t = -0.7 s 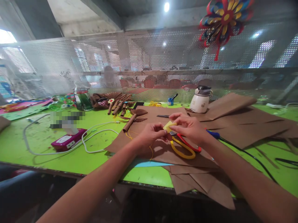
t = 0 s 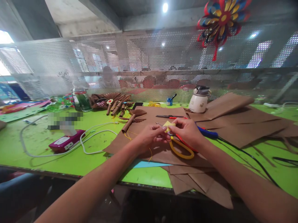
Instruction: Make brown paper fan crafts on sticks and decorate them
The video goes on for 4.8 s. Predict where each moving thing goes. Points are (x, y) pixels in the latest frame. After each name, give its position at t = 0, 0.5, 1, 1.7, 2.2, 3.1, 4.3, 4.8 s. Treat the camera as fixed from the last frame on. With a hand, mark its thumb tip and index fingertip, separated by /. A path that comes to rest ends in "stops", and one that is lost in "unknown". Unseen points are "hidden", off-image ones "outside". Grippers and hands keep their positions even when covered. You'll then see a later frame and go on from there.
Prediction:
left hand: (167, 129)/(169, 133) (169, 131)/(168, 134) (170, 131)/(168, 135) (169, 130)/(169, 134) (169, 130)/(170, 134) (168, 128)/(166, 133) (167, 133)/(165, 133) (170, 135)/(170, 137)
right hand: (169, 127)/(171, 130) (168, 127)/(170, 128) (167, 126)/(169, 125) (167, 126)/(170, 131) (166, 127)/(171, 133) (166, 130)/(168, 132) (171, 134)/(169, 132) (170, 130)/(172, 129)

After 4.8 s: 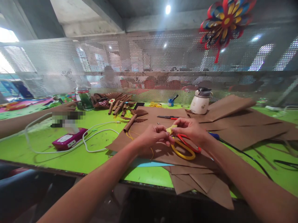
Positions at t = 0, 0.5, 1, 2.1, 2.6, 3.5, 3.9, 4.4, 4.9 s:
left hand: (172, 135)/(172, 137) (173, 134)/(173, 136) (173, 134)/(171, 137) (172, 131)/(169, 135) (174, 132)/(172, 137) (165, 130)/(169, 138) (169, 129)/(171, 136) (170, 127)/(168, 131) (170, 130)/(169, 131)
right hand: (172, 130)/(174, 129) (170, 129)/(173, 129) (169, 130)/(172, 128) (171, 126)/(172, 123) (171, 129)/(173, 131) (173, 130)/(171, 129) (174, 131)/(171, 130) (172, 129)/(170, 126) (172, 130)/(170, 128)

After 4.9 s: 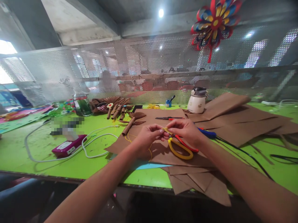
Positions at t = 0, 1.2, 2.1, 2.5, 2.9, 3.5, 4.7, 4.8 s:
left hand: (166, 131)/(166, 132) (166, 130)/(164, 133) (168, 131)/(166, 136) (167, 131)/(167, 137) (169, 133)/(169, 140) (168, 133)/(169, 139) (168, 135)/(166, 142) (167, 136)/(165, 143)
right hand: (168, 131)/(166, 129) (168, 129)/(167, 129) (167, 128)/(167, 132) (167, 127)/(169, 133) (168, 129)/(170, 134) stops

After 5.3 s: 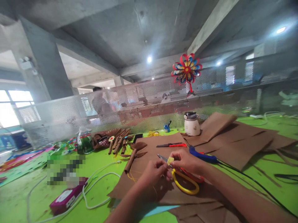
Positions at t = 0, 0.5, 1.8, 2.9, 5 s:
small yellow paper piece: (170, 160) (163, 156) (148, 147) (151, 149) (151, 149)
scissors with yellow and red handles: (181, 175) (181, 175) (168, 164) (168, 171) hidden
left hand: (172, 165)/(169, 171) (164, 159)/(162, 165) (150, 152)/(151, 154) (153, 154)/(153, 157) (153, 154)/(153, 157)
right hand: (170, 165)/(171, 166) (168, 161)/(165, 157) (170, 176)/(169, 164) (163, 170)/(166, 169) unknown

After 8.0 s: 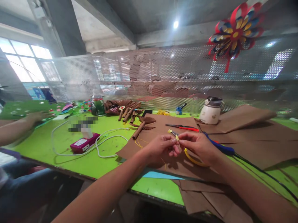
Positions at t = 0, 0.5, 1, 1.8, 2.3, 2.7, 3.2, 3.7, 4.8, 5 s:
left hand: (178, 140)/(179, 147) (179, 141)/(179, 146) (179, 140)/(179, 148) (178, 139)/(180, 146) (180, 141)/(179, 148) (177, 135)/(175, 139) (178, 136)/(175, 138) (175, 136)/(175, 136) (178, 140)/(175, 141) (180, 142)/(177, 143)
right hand: (179, 142)/(177, 140) (178, 142)/(177, 141) (178, 140)/(177, 142) (178, 139)/(178, 141) (179, 135)/(179, 142) (178, 139)/(177, 136) (181, 138)/(178, 133) (180, 142)/(174, 140) (178, 138)/(180, 141) (178, 138)/(180, 138)

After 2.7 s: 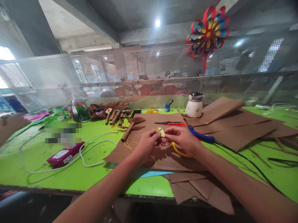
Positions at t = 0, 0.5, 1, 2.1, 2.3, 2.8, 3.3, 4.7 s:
left hand: (163, 133)/(162, 137) (164, 134)/(162, 136) (162, 134)/(162, 134) (165, 137)/(163, 139) (167, 140)/(164, 141) (167, 138)/(165, 142) (162, 137)/(165, 138) (163, 138)/(166, 140)
right hand: (165, 137)/(164, 134) (167, 135)/(165, 131) (167, 139)/(162, 138) (165, 136)/(167, 138) (165, 136)/(167, 136) (168, 130)/(167, 133) (165, 133)/(164, 140) (165, 136)/(165, 139)

